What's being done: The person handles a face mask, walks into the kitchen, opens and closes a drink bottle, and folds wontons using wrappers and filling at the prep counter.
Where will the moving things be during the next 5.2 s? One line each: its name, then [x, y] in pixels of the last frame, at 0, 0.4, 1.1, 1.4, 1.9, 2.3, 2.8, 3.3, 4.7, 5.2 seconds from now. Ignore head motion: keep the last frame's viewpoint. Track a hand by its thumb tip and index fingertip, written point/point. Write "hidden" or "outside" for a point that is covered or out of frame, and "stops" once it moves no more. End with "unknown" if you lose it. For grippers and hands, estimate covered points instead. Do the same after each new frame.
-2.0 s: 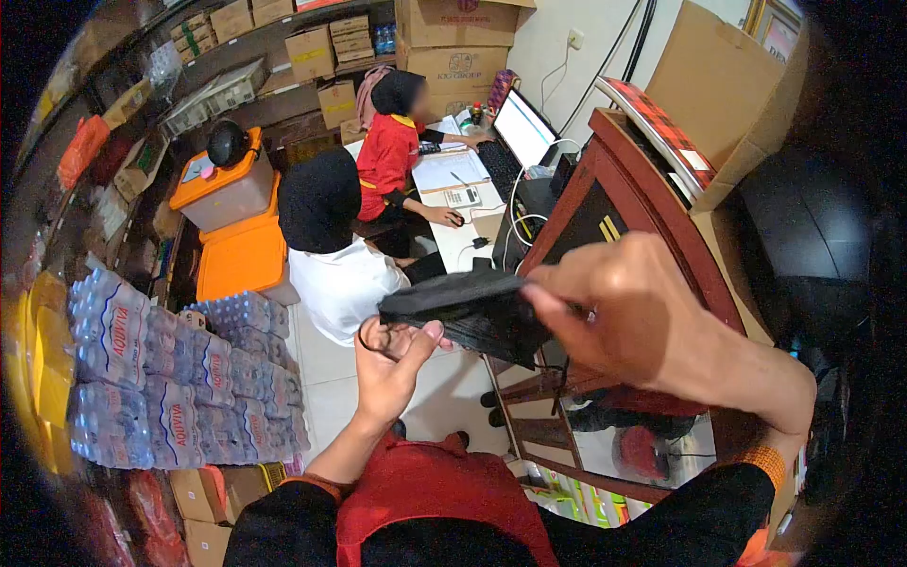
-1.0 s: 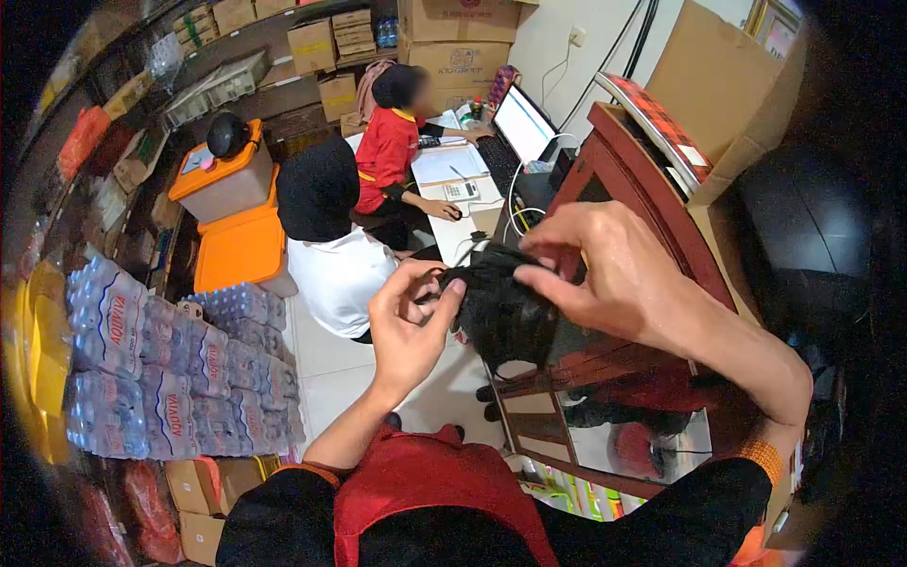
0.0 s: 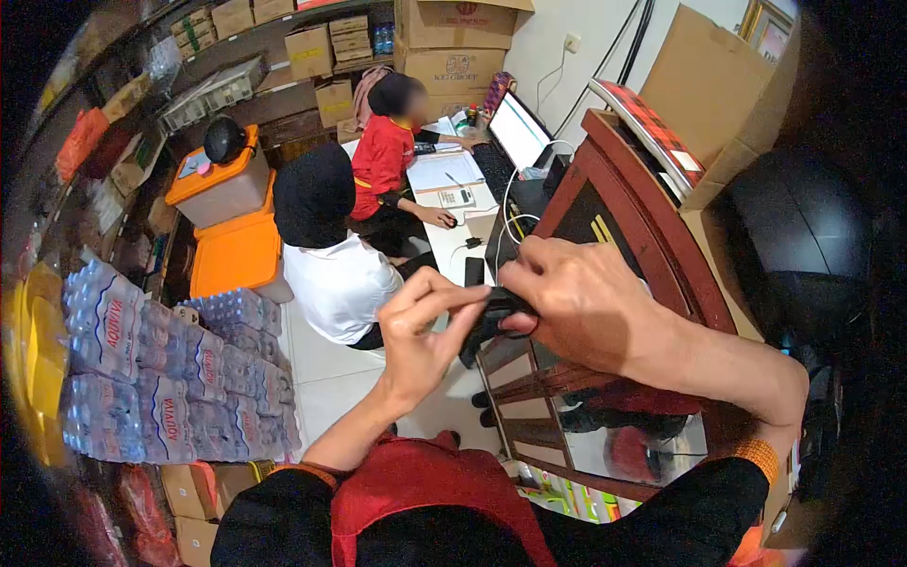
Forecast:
black face mask: [493, 320] [500, 331] [508, 331] [492, 338] [506, 355] [480, 361] [482, 376] [501, 359] [418, 391] [394, 538]
left hand: [475, 301]/[480, 282] [478, 303]/[477, 288] [474, 310]/[474, 290] [474, 314]/[475, 299] [459, 319]/[459, 306] [431, 319]/[447, 301] [419, 324]/[458, 300] [424, 330]/[489, 309] [416, 366]/[419, 362] [408, 526]/[418, 541]
right hand: [530, 297]/[529, 286] [532, 302]/[541, 296] [543, 315]/[548, 307] [525, 341]/[531, 329] [543, 325]/[553, 315] [517, 336]/[523, 314] [530, 360]/[535, 347] [543, 336]/[542, 322] [693, 514]/[712, 511] [456, 547]/[457, 525]

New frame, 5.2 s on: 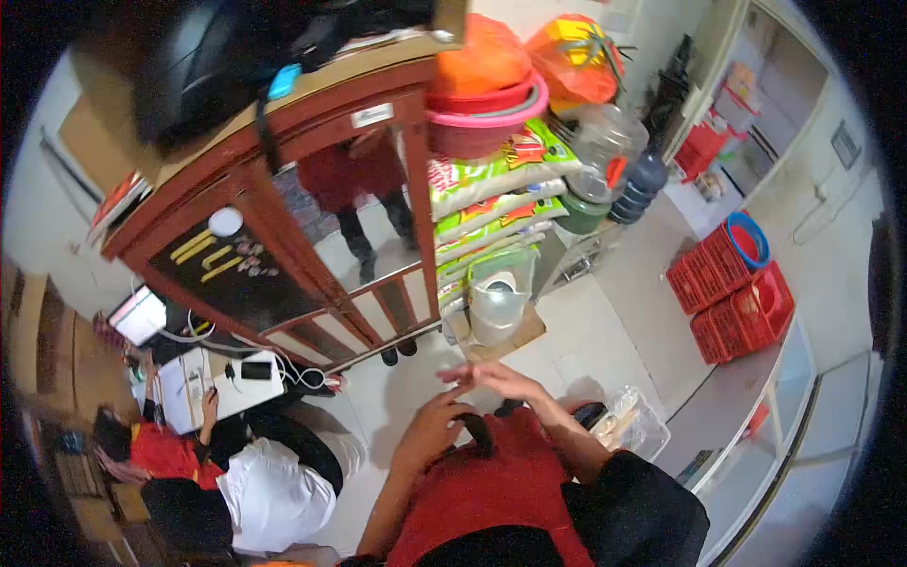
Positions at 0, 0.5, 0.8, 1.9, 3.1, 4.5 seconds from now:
black face mask: [476, 431] [632, 370] [668, 354] [753, 242] [740, 158] [777, 181]
left hand: [459, 420]/[474, 408] [628, 355]/[639, 352] [668, 340]/[675, 342] [753, 231]/[748, 228] [739, 154]/[738, 151] [776, 180]/[777, 181]
right hand: [468, 370]/[449, 373] [647, 327]/[630, 339] [670, 332]/[658, 341] [757, 253]/[757, 260] [743, 165]/[746, 165] [782, 187]/[782, 188]

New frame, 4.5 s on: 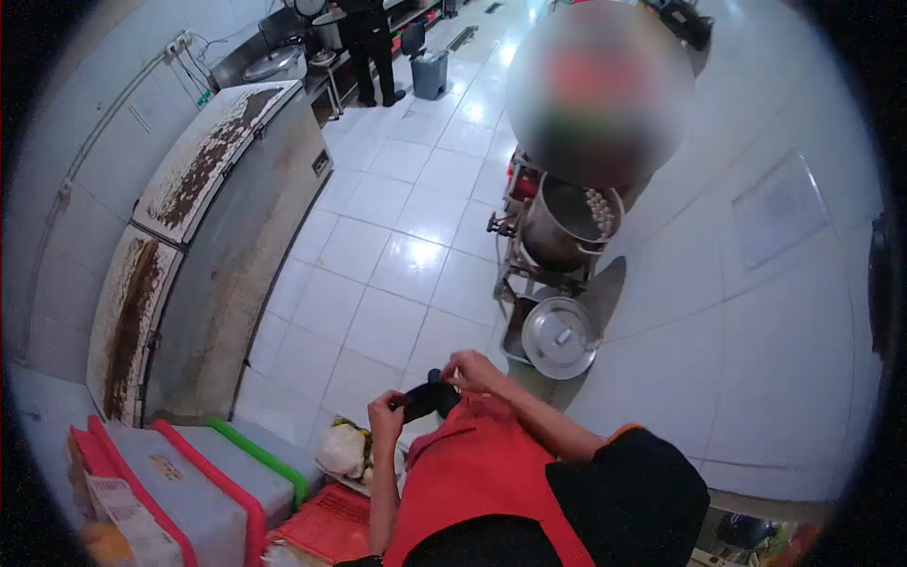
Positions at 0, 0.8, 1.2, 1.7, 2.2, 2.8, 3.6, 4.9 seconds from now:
black face mask: [422, 400] [322, 190] [355, 138] [351, 145] [408, 92] [409, 103] hidden hidden
green steel drink bottle: hidden hidden hidden hidden [517, 174] [518, 165] [487, 43] outside
black bottle lid with handle: hidden hidden hidden hidden [517, 179] [518, 169] [493, 35] outside
left hand: [402, 397]/[401, 392] [307, 186]/[314, 180] [350, 132]/[356, 132] [356, 142]/[359, 144] [402, 86]/[406, 87] [406, 98]/[410, 99] [481, 53]/[493, 50] outside
right hand: [448, 375]/[443, 371] [488, 292]/[490, 298] [454, 229]/[454, 236] [475, 142]/[479, 147] [506, 173]/[520, 185] [517, 159]/[519, 172] [486, 36]/[500, 36] outside

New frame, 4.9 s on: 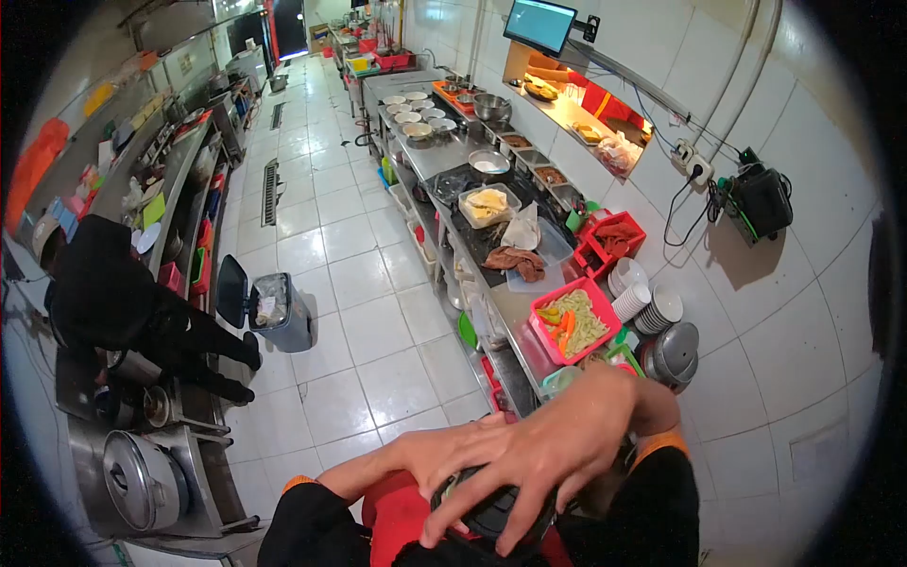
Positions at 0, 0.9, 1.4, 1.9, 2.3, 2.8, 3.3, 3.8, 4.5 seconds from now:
black face mask: hidden hidden hidden [402, 387] [374, 364] [393, 311] [419, 239] [430, 220] [426, 214]
green steel drink bottle: [461, 496] [431, 467] [426, 455] [449, 438] [447, 431] [459, 408] [497, 413] [518, 424] [529, 430]
black bottle lid with handle: [496, 510] [469, 466] [466, 439] [484, 394] [534, 342] hidden hidden hidden hidden
left hand: [448, 520]/[523, 461] [445, 491]/[468, 423] [454, 482]/[463, 406] [450, 468]/[455, 408] [445, 455]/[451, 384] [457, 351]/[436, 322] [498, 344]/[486, 299] [511, 337]/[505, 285] [500, 345]/[513, 292]
right hand: [549, 514]/[498, 536] [512, 503]/[458, 478] [523, 474]/[502, 443] [551, 344]/[507, 374] [558, 314]/[526, 315] [501, 387]/[477, 380] [499, 388]/[489, 376] stops

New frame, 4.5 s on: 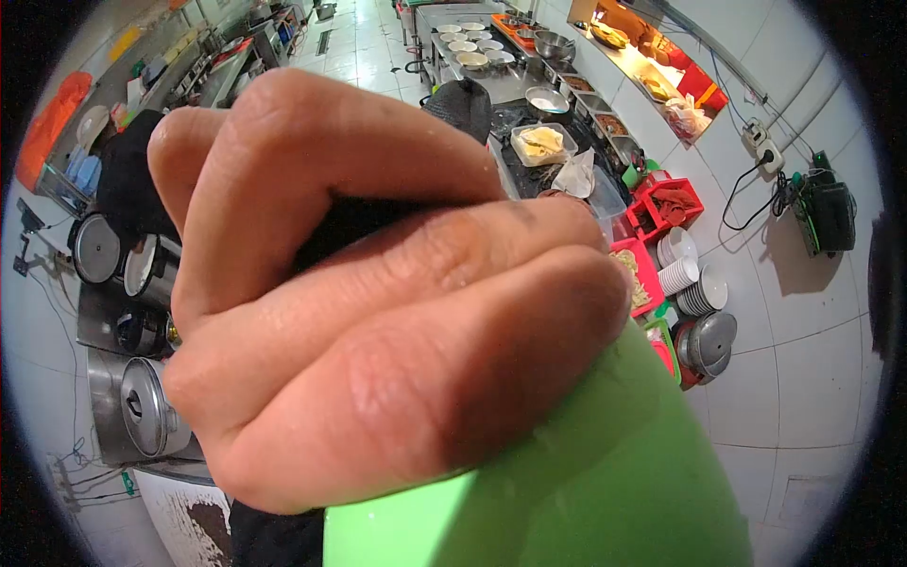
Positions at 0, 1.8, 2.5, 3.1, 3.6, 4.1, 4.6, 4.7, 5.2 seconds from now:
black face mask: [459, 111] hidden [395, 266] [363, 317] [387, 330] [407, 340] [428, 351] [422, 353] [420, 355]
green steel drink bottle: [567, 482] hidden [416, 353] [431, 352] [454, 381] [457, 387] [459, 392] [458, 384] [452, 387]
black bottle lid with handle: hidden hidden [550, 330] [528, 331] [459, 375] [471, 369] [491, 379] [481, 364] [473, 380]
right hand: [529, 344]/[518, 329] [528, 348]/[524, 329] [551, 332]/[537, 322] [510, 371]/[545, 322] [461, 421]/[469, 383] [461, 412]/[469, 385] [482, 418]/[467, 369] [468, 407]/[458, 360] [456, 405]/[443, 360]

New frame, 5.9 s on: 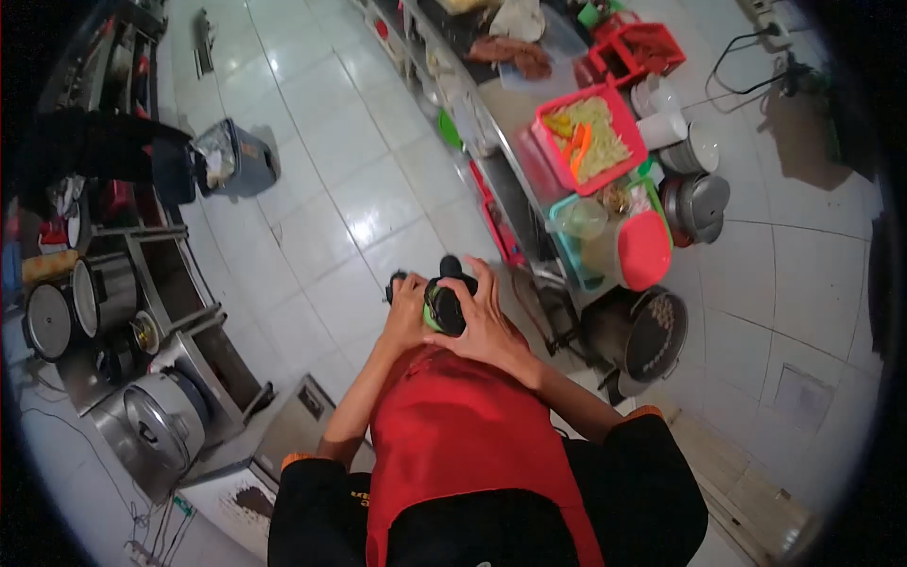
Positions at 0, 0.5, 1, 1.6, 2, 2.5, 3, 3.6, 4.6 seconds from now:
black face mask: [397, 286] [407, 292] [346, 355] [370, 338] [375, 325] [461, 254] [455, 214] [330, 78] hidden
green steel drink bottle: [434, 308] [465, 274] [510, 250] [512, 248] [507, 242] hidden hidden hidden hidden
black bottle lid with handle: [452, 305] [491, 286] [513, 279] [515, 264] [516, 254] hidden hidden hidden hidden
left hand: [447, 320]/[441, 282] [422, 299]/[424, 271] [343, 354]/[344, 337] [359, 344]/[361, 329] [365, 332]/[366, 318] [443, 259]/[447, 240] [425, 207]/[421, 202] [292, 84]/[273, 107] unknown
right hand: [438, 322]/[448, 278] [474, 284]/[498, 269] [519, 258]/[514, 271] [540, 253]/[531, 251] [483, 269]/[503, 263] [476, 251]/[476, 237] [492, 212]/[491, 195] [415, 39]/[399, 47] outside

